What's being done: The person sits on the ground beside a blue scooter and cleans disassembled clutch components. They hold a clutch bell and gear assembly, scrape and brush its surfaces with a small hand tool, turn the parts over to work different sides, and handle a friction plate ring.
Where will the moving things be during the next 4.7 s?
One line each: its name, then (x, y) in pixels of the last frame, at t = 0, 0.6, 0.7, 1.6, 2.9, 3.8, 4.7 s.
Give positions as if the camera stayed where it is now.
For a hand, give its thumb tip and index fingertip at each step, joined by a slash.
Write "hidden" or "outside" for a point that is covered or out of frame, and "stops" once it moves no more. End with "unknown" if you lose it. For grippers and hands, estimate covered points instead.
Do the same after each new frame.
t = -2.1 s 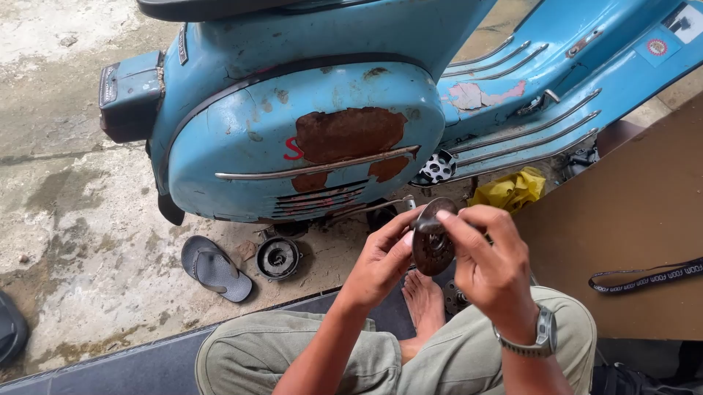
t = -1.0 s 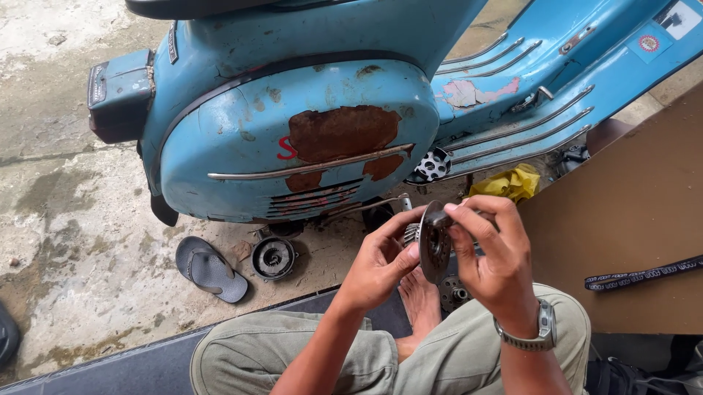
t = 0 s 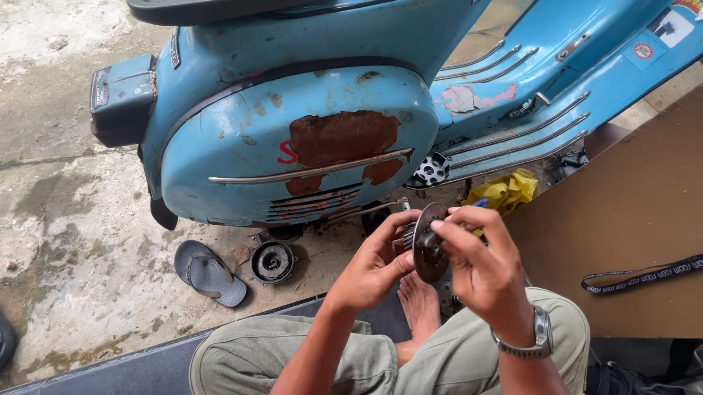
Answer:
round metal clutch plate with gear: (428, 242) (429, 243) (430, 243) (429, 238) (422, 241) (395, 220) (393, 219)
small brush with blue-tipped handle: (459, 223) (458, 223) (459, 224) (454, 234) (476, 223) (464, 237) (455, 239)
left hand: (420, 259)/(427, 216) (424, 264)/(431, 215) (425, 265)/(432, 215) (424, 264)/(422, 216) (408, 266)/(413, 215) (376, 242)/(380, 195) (381, 251)/(375, 195)
right hand: (444, 244)/(435, 226) (441, 240)/(426, 227) (440, 237)/(425, 226) (441, 240)/(420, 237) (459, 223)/(448, 209) (453, 238)/(431, 233) (444, 258)/(424, 239)

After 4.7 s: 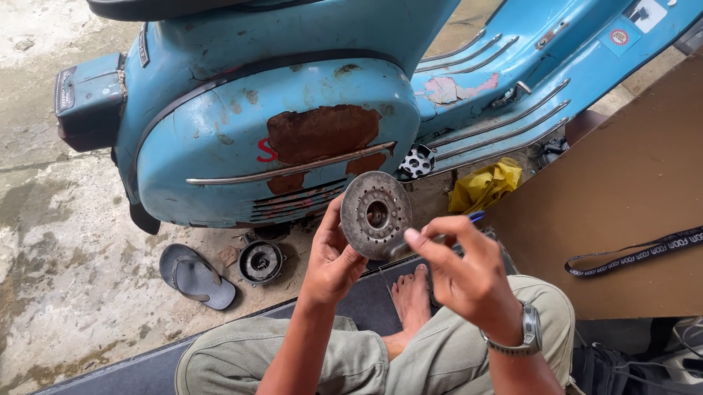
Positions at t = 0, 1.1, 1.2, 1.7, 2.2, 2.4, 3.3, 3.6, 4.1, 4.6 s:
round metal clutch plate with gear: (377, 215) (378, 211) (377, 212) (367, 214) (365, 218) (364, 221) (365, 228) (367, 228) (384, 231) (409, 237)
small brush with blue-tipped handle: (439, 234) (435, 227) (441, 219) (425, 237) (442, 224) (432, 239) (441, 224) (434, 233) (457, 230) (448, 242)
left hand: (365, 248)/(358, 191) (358, 231)/(361, 186) (356, 230)/(360, 186) (340, 231)/(352, 193) (340, 234)/(358, 191) (339, 234)/(358, 184) (336, 239)/(361, 194) (337, 241)/(363, 193) (388, 255)/(385, 202) (405, 261)/(396, 218)
right hand: (429, 253)/(407, 234) (423, 231)/(403, 231) (433, 224)/(417, 220) (407, 246)/(391, 250) (429, 224)/(417, 222) (417, 238)/(404, 240) (434, 221)/(420, 219) (424, 232)/(409, 230) (441, 234)/(428, 207) (415, 292)/(404, 195)

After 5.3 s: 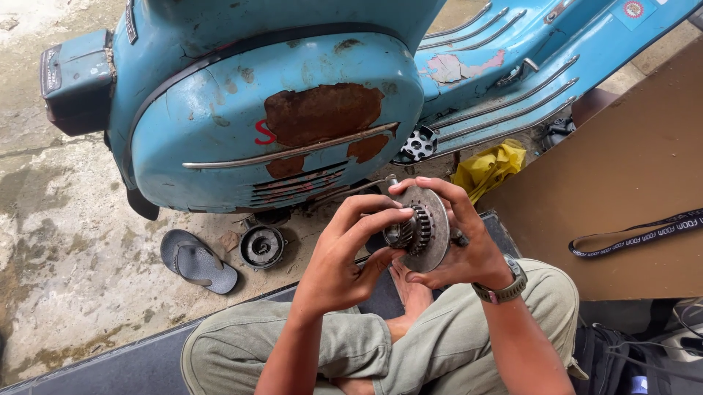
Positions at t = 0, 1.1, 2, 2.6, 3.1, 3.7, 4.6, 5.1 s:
round metal clutch plate with gear: (418, 228) (407, 228) (410, 227) (393, 203) (395, 210) (394, 218) (387, 220) (387, 223)
small brush with blue-tipped handle: (458, 238) (445, 245) (450, 254) (447, 235) (435, 241) (428, 244) (438, 255) (440, 258)
left hand: (400, 246)/(407, 211) (411, 252)/(403, 195) (402, 248)/(397, 178) (351, 190)/(377, 161) (352, 201)/(389, 168) (345, 194)/(405, 172) (348, 200)/(404, 178) (350, 202)/(406, 177)
right hand: (403, 282)/(419, 180) (387, 257)/(416, 194) (386, 258)/(433, 200) (385, 252)/(418, 170) (389, 233)/(404, 183) (386, 236)/(400, 195) (388, 245)/(394, 205) (390, 249)/(397, 206)

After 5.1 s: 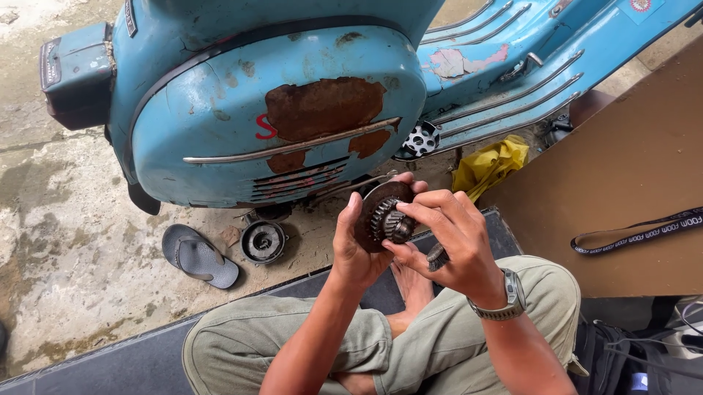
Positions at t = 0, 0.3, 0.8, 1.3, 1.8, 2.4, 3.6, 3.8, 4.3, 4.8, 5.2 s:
round metal clutch plate with gear: (387, 218) (386, 219) (384, 217) (389, 219) (390, 221) (396, 225) (396, 234) (397, 237) (400, 242) stops
small brush with blue-tipped handle: (439, 255) (440, 255) (442, 251) (441, 250) (439, 250) (454, 234) (460, 250) (462, 250) (467, 250) stops
left hand: (349, 197)/(406, 173) (349, 200)/(405, 175) (358, 209)/(397, 170) (372, 221)/(396, 171) (380, 237)/(396, 175) (421, 288)/(395, 170) (413, 288)/(398, 185) (418, 292)/(399, 190) (424, 294)/(402, 195) stops
right hand: (389, 245)/(397, 202) (389, 245)/(398, 204) (390, 245)/(398, 202) (389, 246)/(396, 205) (387, 251)/(397, 209) (400, 243)/(411, 204) (402, 257)/(405, 213) (403, 258)/(406, 216) (406, 258)/(409, 219) stops

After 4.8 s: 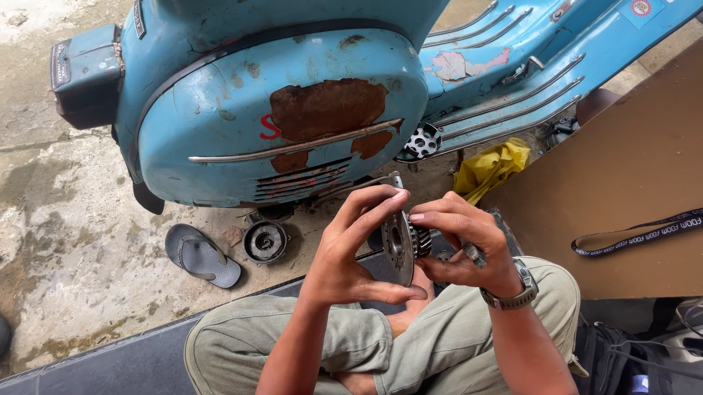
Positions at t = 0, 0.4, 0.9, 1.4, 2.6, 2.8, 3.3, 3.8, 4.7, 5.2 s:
round metal clutch plate with gear: (403, 241) (403, 243) (404, 245) (404, 246) (405, 246) (406, 249) (407, 249) (378, 212) (345, 206) (328, 204)
small brush with blue-tipped handle: (469, 250) (470, 251) (471, 252) (472, 254) (472, 253) (465, 248) (462, 249) (469, 225) (457, 209) (444, 204)
left hand: (427, 294)/(405, 196) (426, 295)/(405, 198) (426, 296)/(405, 200) (426, 300)/(407, 201) (428, 299)/(406, 200) (429, 302)/(409, 202) (430, 301)/(413, 202) (371, 248)/(363, 160) (380, 219)/(350, 161) (281, 195)/(320, 148)
right hand: (409, 257)/(412, 221) (410, 259)/(414, 222) (409, 259)/(412, 223) (411, 260)/(413, 225) (413, 260)/(414, 225) (411, 273)/(417, 215) (404, 269)/(410, 217) (419, 230)/(433, 172) (450, 194)/(437, 163) (431, 198)/(427, 166)

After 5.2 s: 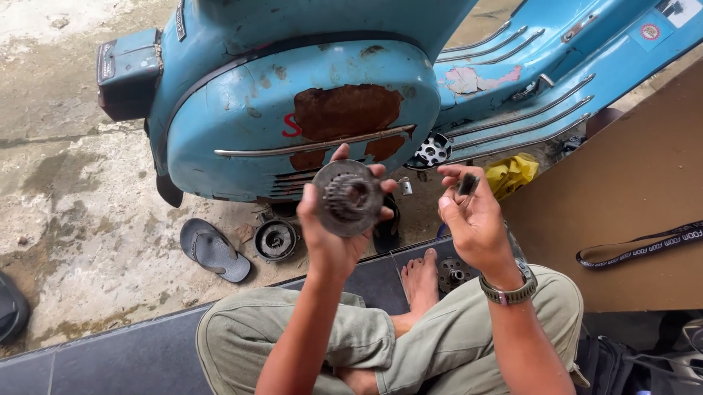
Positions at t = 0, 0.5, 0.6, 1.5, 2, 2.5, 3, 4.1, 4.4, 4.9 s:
round metal clutch plate with gear: (347, 197) (335, 197) (342, 185) (366, 204) (359, 201) (392, 212) (399, 216) (384, 231) (381, 238) (374, 247)
small brush with blue-tipped handle: (457, 203) (461, 203) (461, 203) (455, 206) (466, 205) (444, 216) (436, 229) (420, 240) (417, 247) (411, 251)
left hand: (305, 186)/(342, 145) (316, 192)/(325, 145) (326, 192)/(331, 148) (387, 212)/(381, 171) (332, 207)/(350, 162) (375, 209)/(393, 172) (375, 206)/(402, 173) (337, 196)/(399, 166) (333, 196)/(395, 164) (332, 194)/(390, 165)
right hand: (445, 197)/(442, 166) (453, 199)/(439, 179) (454, 199)/(435, 181) (445, 217)/(442, 195) (452, 206)/(448, 189) (418, 231)/(421, 187) (393, 241)/(403, 194) (381, 251)/(390, 211) (378, 260)/(386, 218) (375, 269)/(378, 225)

